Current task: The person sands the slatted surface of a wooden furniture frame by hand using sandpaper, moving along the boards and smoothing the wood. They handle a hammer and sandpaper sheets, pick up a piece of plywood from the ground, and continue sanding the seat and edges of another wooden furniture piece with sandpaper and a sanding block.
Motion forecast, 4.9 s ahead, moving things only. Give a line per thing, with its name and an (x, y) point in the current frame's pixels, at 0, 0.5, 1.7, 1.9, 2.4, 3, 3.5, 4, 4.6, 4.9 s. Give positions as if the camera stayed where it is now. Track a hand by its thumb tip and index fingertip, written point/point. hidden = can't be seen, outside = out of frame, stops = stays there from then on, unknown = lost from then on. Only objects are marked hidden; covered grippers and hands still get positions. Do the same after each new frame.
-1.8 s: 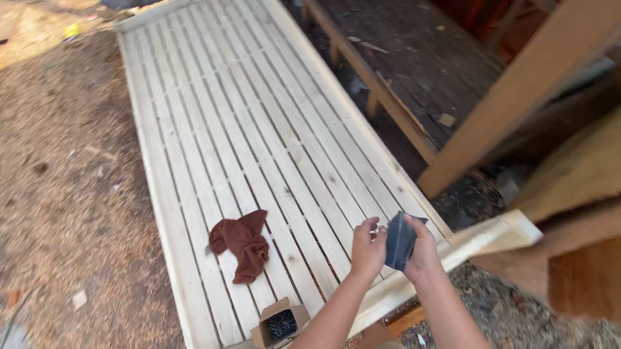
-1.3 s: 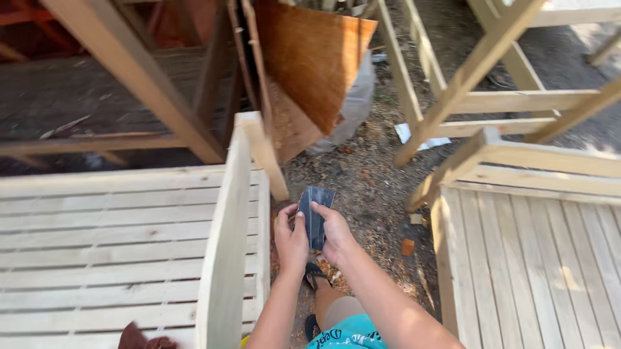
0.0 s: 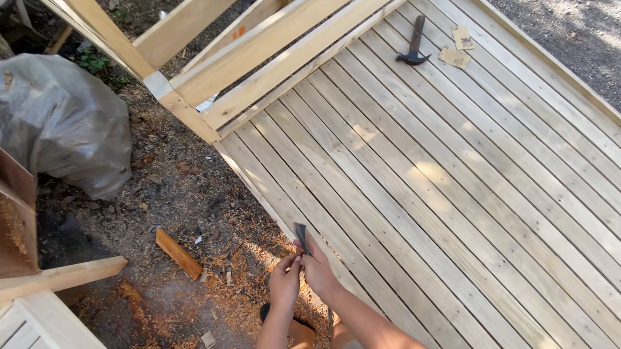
sandpaper sheet, black with tan backing: (302, 238) (329, 203) (297, 181) (290, 178) (288, 180) (231, 136) (268, 184) (260, 188) (207, 137) (220, 123)
left hand: (299, 252)/(301, 244) (280, 213)/(258, 208) (266, 200)/(244, 192) (257, 203)/(235, 204) (248, 198)/(246, 206) (255, 204)/(251, 212) (258, 206)/(256, 214) stops
right hand: (297, 249)/(295, 215) (317, 201)/(328, 178) (295, 189)/(293, 166) (287, 185)/(287, 163) (285, 186)/(285, 167) (217, 142)/(211, 129) (261, 191)/(247, 179) (250, 192)/(235, 185) (196, 139)/(189, 130) (217, 131)/(208, 126)

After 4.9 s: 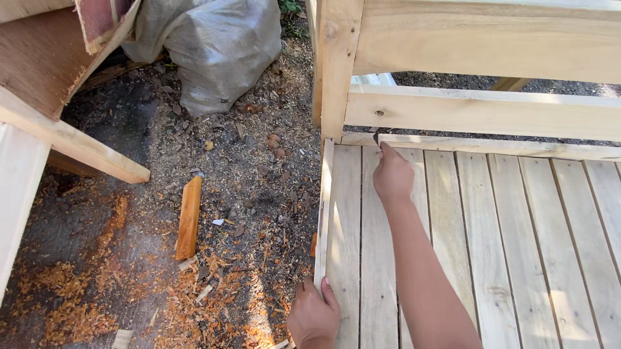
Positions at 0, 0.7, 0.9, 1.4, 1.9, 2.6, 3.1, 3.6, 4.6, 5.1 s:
sandpaper sheet, black with tan backing: (378, 141) (354, 164) (357, 266) (354, 163) (361, 292) (379, 347) (364, 217) (381, 178) (398, 190) (434, 282)
left hand: (325, 279)/(313, 284) (324, 279)/(310, 280) (321, 275)/(312, 272) (323, 274)/(316, 278) (323, 274)/(317, 280) (323, 274)/(316, 281) (322, 273)/(316, 282) (327, 275)/(313, 277) (327, 274)/(311, 243) (377, 305)/(367, 270)
right hand: (366, 147)/(360, 133) (331, 170)/(326, 151) (337, 275)/(332, 244) (324, 166)/(324, 141) (345, 306)/(332, 273) outside/(349, 315) (339, 236)/(343, 202) (342, 186)/(362, 157) (358, 199)/(381, 164) (404, 294)/(413, 257)

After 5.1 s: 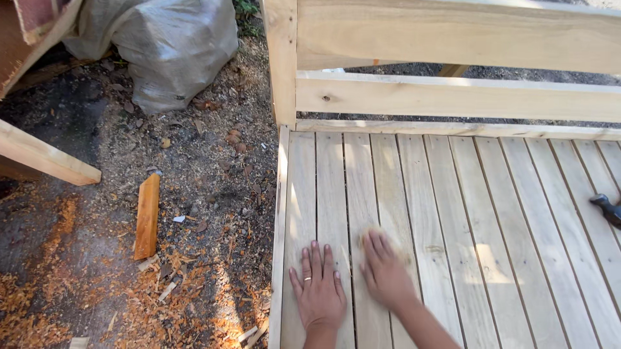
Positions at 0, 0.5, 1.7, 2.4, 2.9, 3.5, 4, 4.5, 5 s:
sandpaper sheet, black with tan backing: (381, 246) (375, 240) (396, 207) (402, 255) (386, 188) (392, 211) (391, 215) (391, 209) (392, 195)
right hand: (357, 259)/(364, 227) (350, 254)/(360, 221) (367, 221)/(379, 194) (373, 273)/(383, 242) (374, 197)/(390, 183) (392, 202)/(399, 201) (391, 205)/(397, 206) (377, 220)/(380, 198) (371, 215)/(383, 188)

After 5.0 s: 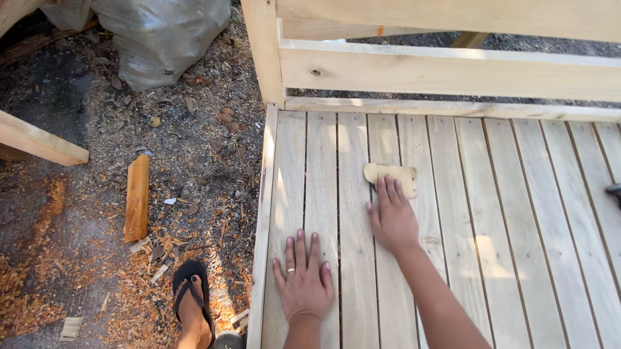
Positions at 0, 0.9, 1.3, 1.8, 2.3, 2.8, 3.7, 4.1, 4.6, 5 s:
sandpaper sheet, black with tan backing: (390, 179) (395, 129) (388, 269) (379, 253) (364, 249) (368, 215) (382, 208) (386, 196) (388, 206) (394, 302)
left hand: (324, 264)/(312, 234) (360, 252)/(351, 223) (359, 253)/(346, 223) (400, 264)/(386, 239) (385, 258)/(382, 236) (394, 217)/(392, 198) (406, 220)/(406, 199) (409, 210)/(410, 187) (412, 221)/(410, 203) (415, 317)/(418, 292)
right hand: (366, 200)/(380, 172) (368, 149)/(384, 124) (383, 302)/(387, 266) (468, 240)/(502, 225) (456, 247)/(488, 233) (455, 253)/(489, 239) (462, 261)/(488, 245) stops

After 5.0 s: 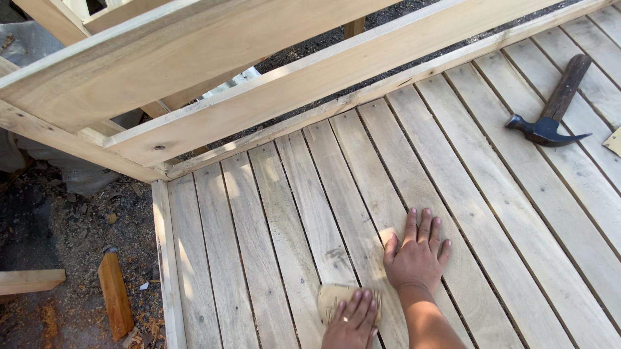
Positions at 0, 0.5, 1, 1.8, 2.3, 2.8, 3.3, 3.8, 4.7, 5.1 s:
sandpaper sheet, black with tan backing: (347, 304) (335, 278) (343, 219) (348, 278) (352, 281) (350, 269) (358, 294) (352, 286) (348, 275) (353, 277)
left hand: (372, 312)/(369, 284) (361, 290)/(360, 265) (335, 201)/(331, 209) (342, 249)/(333, 255) (346, 248)/(342, 252) (348, 243)/(344, 245) (353, 264)/(352, 263) (344, 254)/(344, 249) (338, 246)/(337, 242) (342, 247)/(340, 242)

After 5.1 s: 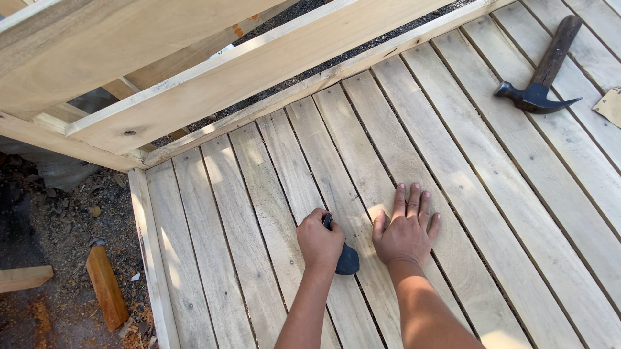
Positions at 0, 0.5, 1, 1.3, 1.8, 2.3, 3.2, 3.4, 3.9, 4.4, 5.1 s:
sandpaper sheet, black with tan backing: (343, 253) (349, 268) (351, 270) (354, 268) (351, 264) (346, 260) (328, 274) (298, 171) (332, 258) (322, 263) (319, 295)
left hand: (332, 224)/(330, 220) (333, 231)/(333, 225) (338, 239)/(339, 236) (337, 236)/(337, 233) (336, 229)/(332, 228) (332, 227)/(329, 229) (346, 295)/(336, 272) (321, 189)/(319, 170) (346, 278)/(350, 255) (340, 283)/(337, 260) (337, 237)/(331, 224)

